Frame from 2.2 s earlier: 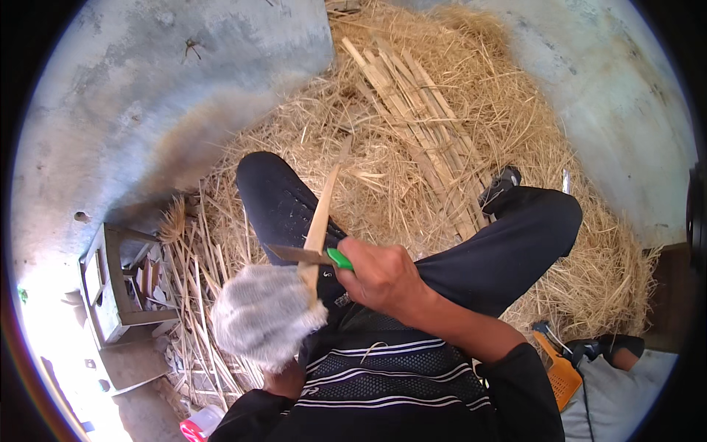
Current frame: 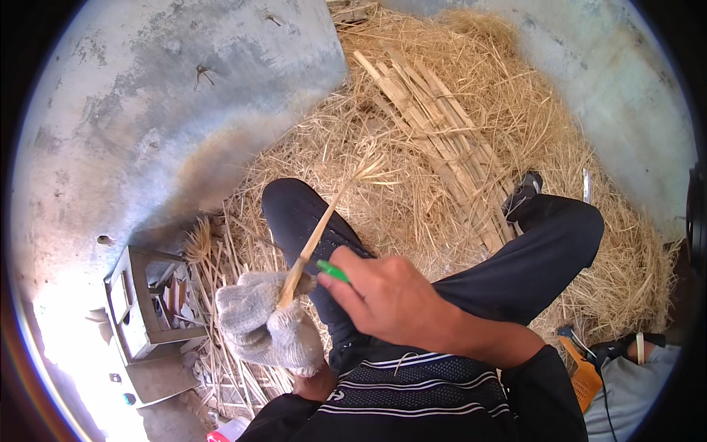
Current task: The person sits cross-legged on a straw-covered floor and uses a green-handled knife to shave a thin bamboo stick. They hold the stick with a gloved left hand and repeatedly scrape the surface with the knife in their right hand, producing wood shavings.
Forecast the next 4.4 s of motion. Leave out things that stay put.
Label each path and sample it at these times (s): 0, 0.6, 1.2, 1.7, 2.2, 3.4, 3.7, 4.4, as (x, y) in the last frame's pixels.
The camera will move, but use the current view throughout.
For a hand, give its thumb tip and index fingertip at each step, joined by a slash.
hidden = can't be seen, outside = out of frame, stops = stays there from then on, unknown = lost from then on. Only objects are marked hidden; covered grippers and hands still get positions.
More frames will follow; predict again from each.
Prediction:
green-handled knife: (314, 264) (345, 234) (372, 211) (361, 207) (330, 230) (309, 254) (305, 266) (295, 275)
left hand: (287, 293)/(268, 290) (268, 302)/(255, 294) (269, 311)/(255, 291) (270, 307)/(258, 290) (269, 308)/(254, 289) (283, 309)/(267, 295) (274, 296)/(256, 284) (274, 293)/(257, 284)
right hand: (332, 275)/(344, 269) (356, 246)/(369, 244) (375, 223)/(386, 222) (358, 228)/(368, 229) (340, 247)/(356, 248) (331, 276)/(344, 269) (320, 287)/(340, 284) (327, 279)/(341, 270)

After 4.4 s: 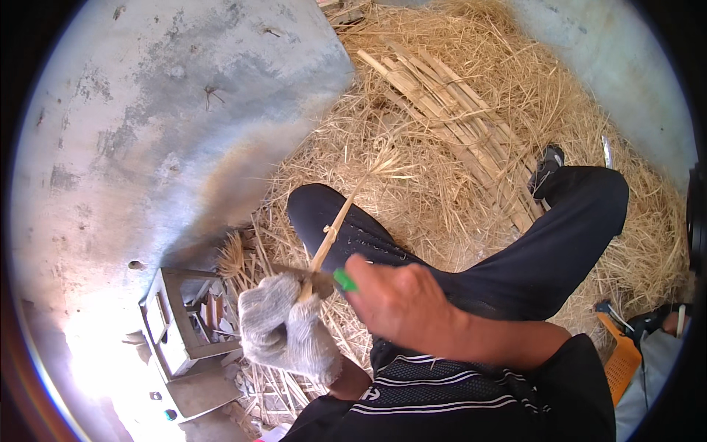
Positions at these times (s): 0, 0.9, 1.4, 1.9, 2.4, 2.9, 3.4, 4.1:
green-handled knife: (326, 277) (326, 270) (350, 275) (378, 231) (428, 212) (353, 260) (366, 252) (404, 219)
thin bamboo stick with frayed tip: (331, 235) (341, 226) (355, 227) (360, 219) (346, 218) (358, 213) (351, 229) (357, 234)
left hand: (306, 295)/(288, 289) (305, 290)/(292, 293) (324, 285)/(307, 283) (354, 284)/(320, 285) (323, 259)/(302, 263) (340, 278)/(311, 279) (324, 286)/(295, 280) (340, 284)/(320, 280)
right hand: (358, 278)/(370, 267) (346, 283)/(363, 274) (368, 297)/(380, 281) (388, 249)/(405, 243) (414, 230)/(420, 224) (370, 273)/(386, 263) (385, 275)/(397, 265) (410, 237)/(422, 231)

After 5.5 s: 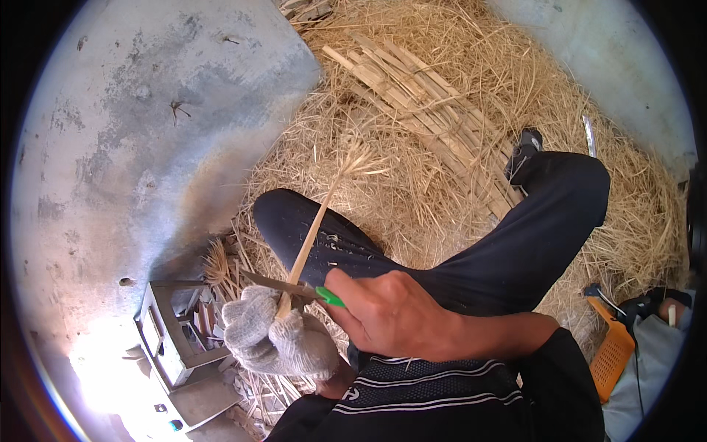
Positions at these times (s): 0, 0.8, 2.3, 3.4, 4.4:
green-handled knife: (307, 292) (367, 211) (297, 306) (304, 296) (350, 261)
thin bamboo stick with frayed tip: (309, 240) (299, 242) (290, 263) (299, 260) (315, 243)
left hand: (284, 313)/(266, 307) (261, 315)/(259, 304) (264, 315)/(253, 316) (293, 318)/(267, 310) (308, 313)/(305, 300)
right hand: (330, 287)/(347, 278) (361, 227)/(372, 223) (315, 325)/(332, 313) (323, 319)/(333, 303) (355, 281)/(374, 273)

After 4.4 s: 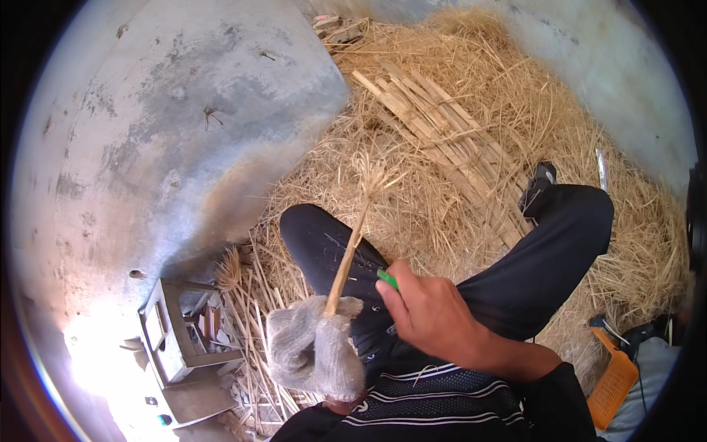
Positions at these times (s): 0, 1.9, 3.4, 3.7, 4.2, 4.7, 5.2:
green-handled knife: (374, 273) (350, 282) (329, 279) (344, 270) (356, 259) (335, 305) (353, 292)
left hand: (336, 313)/(333, 303) (332, 308)/(316, 295) (305, 311)/(297, 307) (320, 311)/(306, 303) (323, 305)/(309, 297) (326, 314)/(310, 304) (333, 311)/(316, 301)
right hand: (377, 291)/(395, 286) (364, 305)/(380, 300) (351, 290)/(370, 287) (356, 290)/(375, 286) (366, 276)/(385, 274) (352, 328)/(373, 319) (367, 307)/(384, 298)

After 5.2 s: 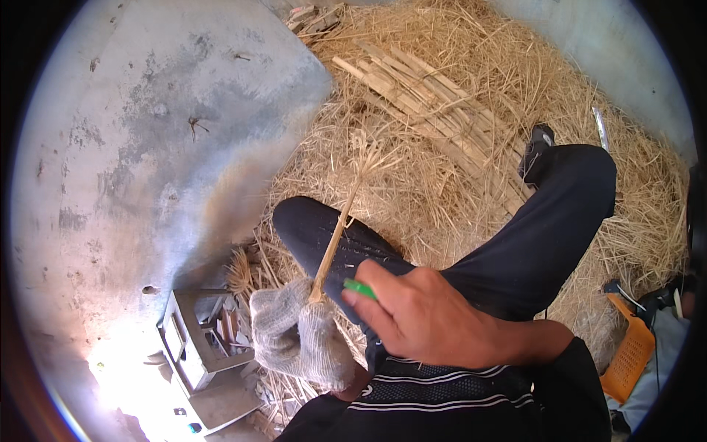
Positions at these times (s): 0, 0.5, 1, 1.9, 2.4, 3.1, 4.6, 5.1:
green-handled knife: (339, 281) (345, 274) (333, 258) (331, 242) (340, 223) (343, 218) (318, 224) (340, 206)
thin bamboo stick with frayed tip: (335, 239) (335, 240) (328, 241) (320, 249) (321, 246) (313, 240) (292, 236) (293, 238)
left hand: (317, 302)/(300, 293) (319, 298)/(301, 288) (314, 302)/(296, 288) (293, 307)/(286, 298) (278, 305)/(268, 289) (272, 293)/(256, 264) (232, 302)/(238, 272) (241, 300)/(247, 266)
right hand: (354, 294)/(372, 284) (356, 292)/(374, 282) (345, 278)/(368, 271) (343, 266)/(364, 264) (350, 238)/(367, 233) (362, 231)/(375, 227) (333, 236)/(347, 234) (349, 215)/(363, 215)

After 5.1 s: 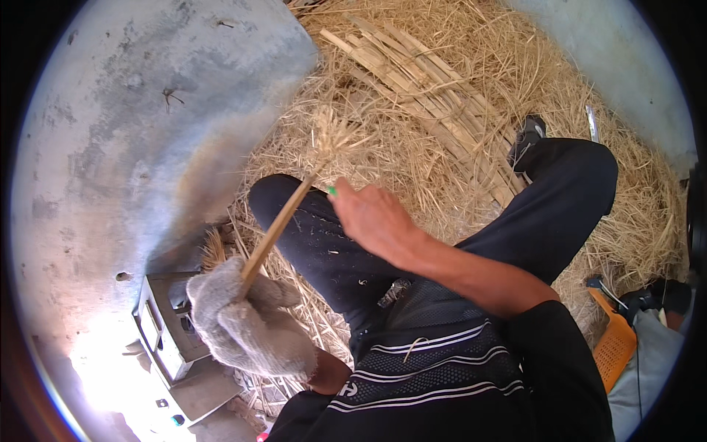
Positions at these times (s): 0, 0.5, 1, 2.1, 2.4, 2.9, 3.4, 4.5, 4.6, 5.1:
green-handled knife: (324, 187) (311, 194) (336, 173) (306, 186) (349, 175) (296, 228) (287, 253) (317, 210) (314, 214) (348, 177)
thin bamboo stick with frayed tip: (276, 228) (273, 224) (273, 220) (271, 223) (290, 236) (286, 220) (294, 219) stops
left hand: (216, 307)/(220, 262) (219, 306)/(215, 266) (215, 310)/(222, 266) (213, 306)/(226, 265) (245, 302)/(255, 276) (231, 297)/(246, 284) (240, 316)/(255, 285) (250, 339)/(260, 304) (240, 326)/(255, 299) (235, 328)/(255, 301)
right hand: (334, 197)/(349, 197) (326, 209)/(340, 208) (344, 183)/(355, 183) (321, 194)/(330, 188) (358, 182)/(369, 179) (315, 237)/(329, 229) (311, 260)/(324, 248) (336, 219)/(348, 217) (332, 221)/(343, 216) (354, 190)/(363, 187)

